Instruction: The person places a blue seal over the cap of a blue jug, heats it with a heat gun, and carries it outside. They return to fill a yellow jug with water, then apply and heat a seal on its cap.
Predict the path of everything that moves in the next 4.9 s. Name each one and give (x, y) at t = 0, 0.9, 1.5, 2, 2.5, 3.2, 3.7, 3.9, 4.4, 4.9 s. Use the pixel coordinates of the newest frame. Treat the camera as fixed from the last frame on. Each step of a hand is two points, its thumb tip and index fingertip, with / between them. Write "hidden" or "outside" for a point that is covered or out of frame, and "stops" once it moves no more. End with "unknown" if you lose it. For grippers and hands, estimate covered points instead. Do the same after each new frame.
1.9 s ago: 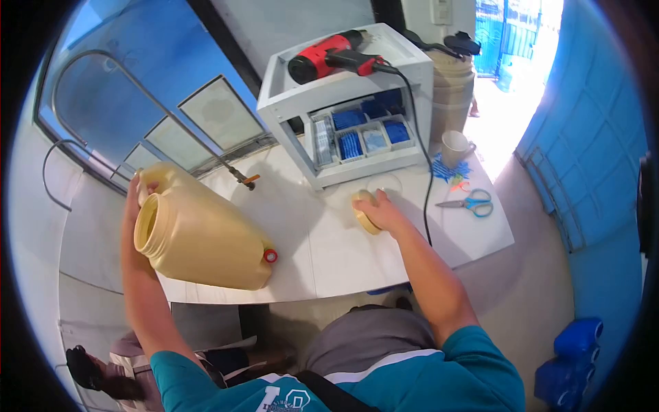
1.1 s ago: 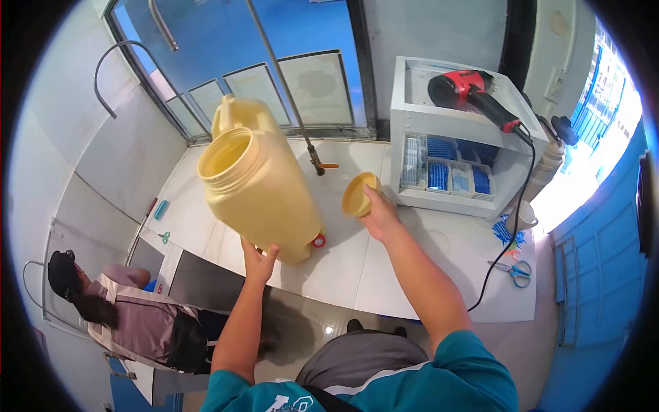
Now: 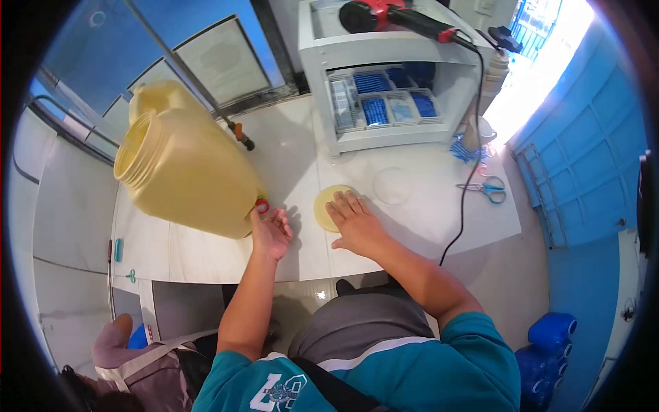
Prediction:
yellow screw lid: (334, 207) (332, 206) (393, 204) stops
clear plastic inner lid: (392, 185) (344, 197) (394, 200) stops
left hand: (257, 204)/(279, 209) (340, 223)/(327, 200) (396, 230)/(385, 202) (357, 221)/(342, 211) (346, 229)/(336, 220) (343, 230)/(333, 222) (294, 208)/(291, 210) (253, 205)/(276, 209) (252, 199)/(264, 203) (251, 199)/(270, 205)
right hand: (341, 234)/(333, 202) (368, 220)/(363, 211) (473, 199)/(473, 192) (442, 228)/(444, 203) (442, 227)/(444, 203) (440, 227)/(441, 204) (438, 228)/(440, 203) (439, 228)/(440, 203) (439, 226)/(441, 203) (448, 222)/(446, 202)

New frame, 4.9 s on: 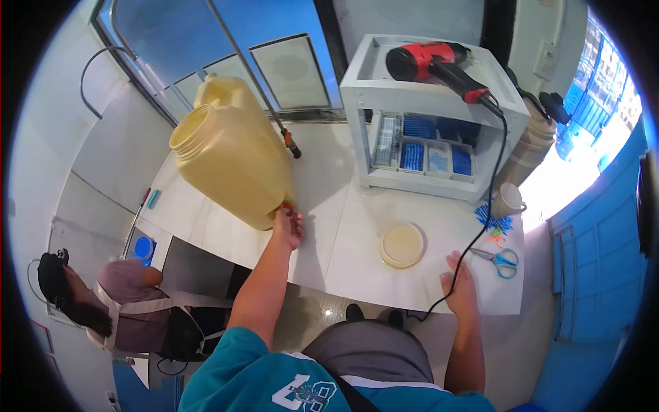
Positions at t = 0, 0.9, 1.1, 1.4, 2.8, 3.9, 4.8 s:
red and black heat gun: (429, 62) (429, 62) (429, 62) (429, 62) (429, 62) (460, 103) (336, 208)
blue and white shrink seal: hidden hidden hidden (396, 157) (296, 236) (284, 212) (286, 212)
left hand: (279, 200)/(293, 211) (320, 242)/(314, 238) (320, 242)/(314, 238) (319, 244)/(312, 237) (292, 237)/(294, 237) (295, 215)/(274, 212) (294, 213)/(279, 209)
right hand: (443, 279)/(448, 260) (407, 158)/(412, 155) (411, 158)/(416, 157) (392, 156)/(401, 156) (339, 207)/(349, 183) (445, 189)/(439, 131) (337, 239)/(340, 234)

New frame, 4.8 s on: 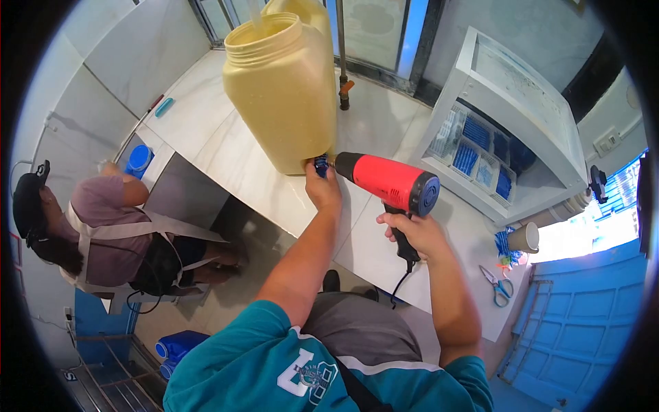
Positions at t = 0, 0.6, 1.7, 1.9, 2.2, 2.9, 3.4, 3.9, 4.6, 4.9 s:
yellow plastic jug: (283, 88) (283, 88) (283, 88) (283, 88) (283, 88) (287, 78) (284, 92) (282, 117) (301, 120) (301, 120)
red and black heat gun: (389, 183) (402, 191) (577, 100) (546, 79) (519, 76) (527, 83) stops
blue shrink seal: hidden hidden hidden hidden hidden hidden hidden hidden (479, 185) (438, 197)
orange valve handle: (347, 88) (347, 88) (347, 88) (347, 88) (347, 88) (354, 101) (364, 105) stops
left hand: (330, 168)/(315, 159) (323, 180)/(311, 165) (295, 206)/(293, 199) (259, 168)/(258, 162) (211, 101)/(211, 92) (272, 14)/outside (255, 23)/(260, 5) (245, 55)/(208, 65) (264, 123)/(273, 76) (241, 140)/(220, 80)
right hand: (386, 219)/(386, 213) (403, 224)/(399, 214) (576, 139)/(566, 127) (554, 107)/(557, 104) (526, 80)/(539, 72) (364, 117)/(365, 108) (443, 171)/(439, 168) (507, 176)/(504, 178) (481, 193)/(488, 177) (435, 199)/(442, 186)

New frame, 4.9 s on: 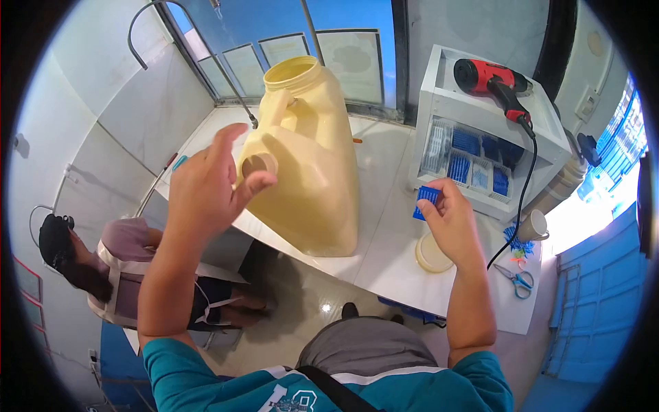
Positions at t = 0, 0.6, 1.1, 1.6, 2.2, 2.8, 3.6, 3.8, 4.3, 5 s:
red and black heat gun: (491, 79) (491, 79) (491, 79) (491, 79) (488, 78) (541, 103) (523, 193) (522, 192) (443, 228) (429, 226)
blue shrink seal: (425, 202) (393, 225) (406, 238) (403, 237) (230, 170) (261, 174) (267, 171) stops
left hand: (259, 179)/(237, 137) (373, 242)/(370, 200) (407, 241)/(410, 228) (395, 235)/(391, 230) (218, 177)/(219, 166) (263, 191)/(259, 152) (263, 189)/(259, 150) (262, 194)/(268, 150) (257, 187)/(269, 149) (261, 212)/(235, 138)
right hand: (422, 204)/(427, 192) (398, 223)/(404, 212) (423, 239)/(426, 236) (414, 242)/(414, 241) (487, 76)/(502, 84) (545, 159)/(538, 123) (513, 267)/(511, 211) (512, 265)/(508, 211) (459, 273)/(441, 238) (433, 290)/(426, 239)

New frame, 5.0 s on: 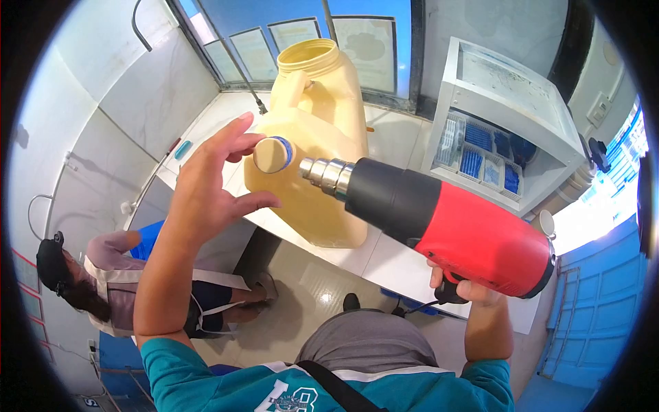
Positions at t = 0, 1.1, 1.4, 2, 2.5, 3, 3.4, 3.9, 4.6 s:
yellow plastic jug: (312, 144) (312, 144) (312, 144) (311, 147) (289, 137) (290, 129) (297, 116) (299, 117) (303, 120)
red and black heat gun: (448, 221) (553, 142) (551, 79) (509, 80) (513, 84) stops
orange valve handle: (371, 129) (371, 129) (371, 129) (371, 129) (371, 129) (371, 129) (352, 111) (353, 117) (353, 117)
left hand: (274, 201)/(249, 116) (271, 172)/(266, 132) (290, 173)/(275, 135) (286, 114)/(278, 98) (260, 75)/(269, 54) (292, 195)/(288, 171) (290, 173)/(290, 152) (302, 192)/(288, 175) (367, 242)/(352, 221)
right hand: (456, 289)/(451, 235) (568, 203)/(551, 157) (559, 114)/(551, 114) (533, 82)/(539, 60) (408, 131)/(410, 114) (368, 145)/(373, 146) (357, 110)/(358, 112) (456, 238)/(466, 232) (429, 275)/(460, 246)

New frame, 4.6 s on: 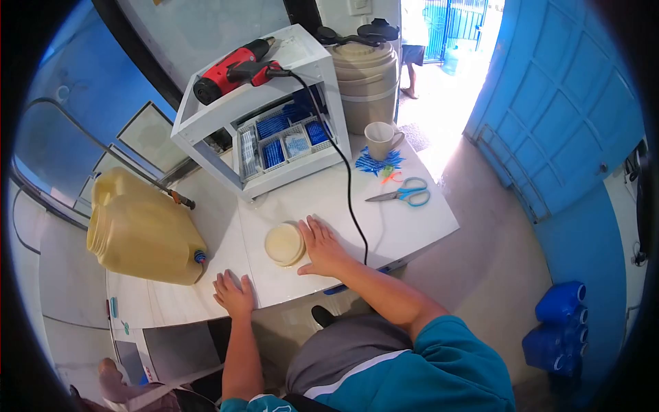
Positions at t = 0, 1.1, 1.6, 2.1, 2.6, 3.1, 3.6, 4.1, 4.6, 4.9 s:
left hand: (245, 279)/(224, 272) (260, 291)/(235, 288) (211, 265)/(220, 274) (190, 250)/(206, 255) (190, 248)/(204, 255) (190, 249)/(205, 254) (226, 251)/(224, 257) (253, 270)/(234, 260) (255, 274)/(238, 263) (256, 273)/(240, 262)
right hand: (297, 268)/(303, 226) (317, 274)/(320, 241) unknown

